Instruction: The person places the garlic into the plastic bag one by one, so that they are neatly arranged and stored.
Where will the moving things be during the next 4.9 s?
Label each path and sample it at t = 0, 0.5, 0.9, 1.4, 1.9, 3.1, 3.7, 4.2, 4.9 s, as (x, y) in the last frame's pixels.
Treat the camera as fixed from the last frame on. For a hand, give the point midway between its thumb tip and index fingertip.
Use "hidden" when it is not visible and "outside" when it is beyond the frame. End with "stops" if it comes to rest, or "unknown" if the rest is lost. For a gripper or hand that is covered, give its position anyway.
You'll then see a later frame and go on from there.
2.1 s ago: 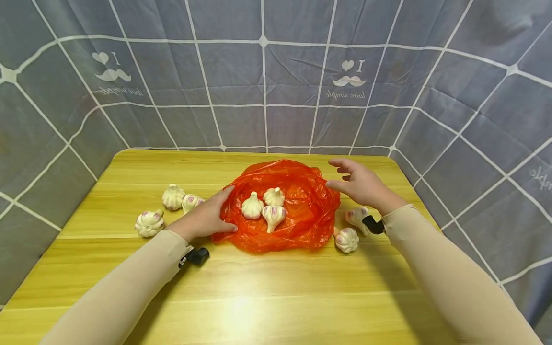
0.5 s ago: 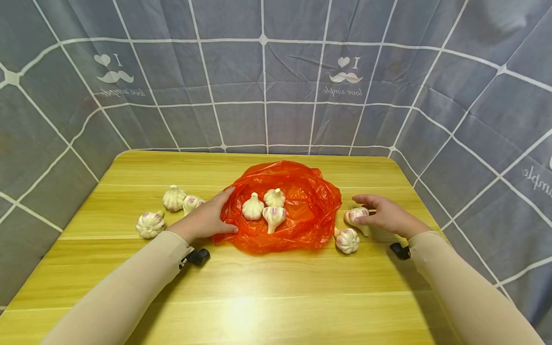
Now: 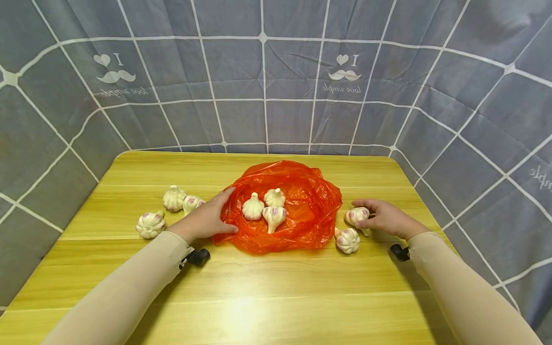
white garlic bulb: (357, 218) (358, 217) (358, 217) (358, 217) (358, 217) (354, 183) (306, 188) (297, 199) (296, 205)
right hand: (350, 215) (351, 217) (352, 217) (351, 216) (351, 217) (346, 184) (301, 189) (292, 201) (290, 206)

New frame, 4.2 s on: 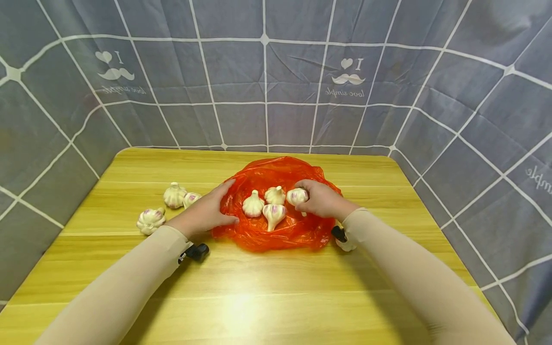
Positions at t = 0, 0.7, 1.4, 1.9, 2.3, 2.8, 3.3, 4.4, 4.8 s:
right hand: (292, 199) (290, 204) (289, 206) (293, 199) (314, 188) (336, 200) (342, 216) (341, 235) (340, 239)

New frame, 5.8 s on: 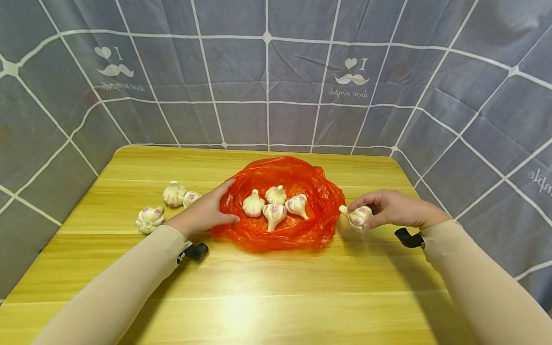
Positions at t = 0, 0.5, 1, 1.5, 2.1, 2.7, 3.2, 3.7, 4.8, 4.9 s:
white garlic bulb: (360, 218) (338, 190) (313, 186) (301, 202) (296, 210) stops
right hand: (354, 221) (332, 193) (305, 188) (294, 204) (289, 212) (288, 215) (288, 216) (288, 215) (308, 196) (311, 195)

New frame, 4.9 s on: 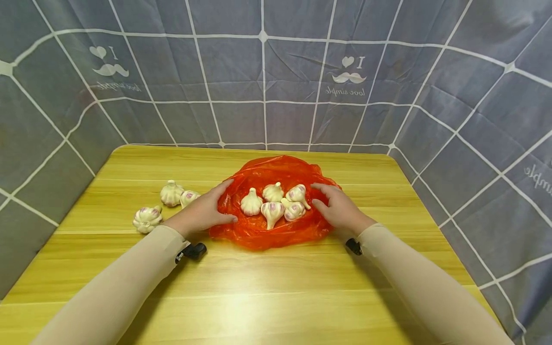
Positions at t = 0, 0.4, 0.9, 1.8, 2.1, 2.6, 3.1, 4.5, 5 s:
left hand: (233, 197) (234, 199) (237, 198) (195, 188) (175, 198) (152, 214) (150, 217) (156, 218) (158, 211)
right hand: (309, 194) (314, 197) (310, 203) (313, 200) (313, 199) (312, 201) (314, 198) (319, 194) (320, 195)

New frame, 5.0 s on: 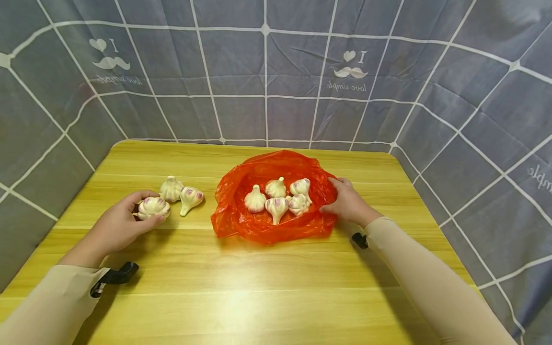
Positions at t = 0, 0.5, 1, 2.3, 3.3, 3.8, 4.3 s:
white garlic bulb: (154, 208) (170, 193) (209, 180) (259, 196) (263, 208) (263, 214) (263, 214)
left hand: (158, 207) (176, 193) (213, 181) (261, 199) (262, 207) (252, 192) (204, 171)

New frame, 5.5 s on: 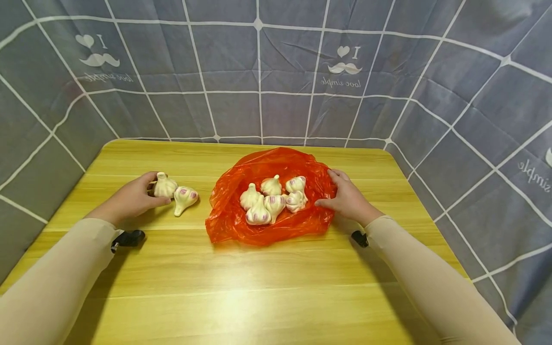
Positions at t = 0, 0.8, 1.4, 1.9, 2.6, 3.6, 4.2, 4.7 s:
white garlic bulb: (165, 187) (165, 179) (212, 165) (270, 180) (287, 185) (291, 189) (288, 190) (285, 192)
left hand: (167, 190) (165, 180) (211, 170) (269, 183) (286, 185) (289, 188) (290, 186) (276, 173)

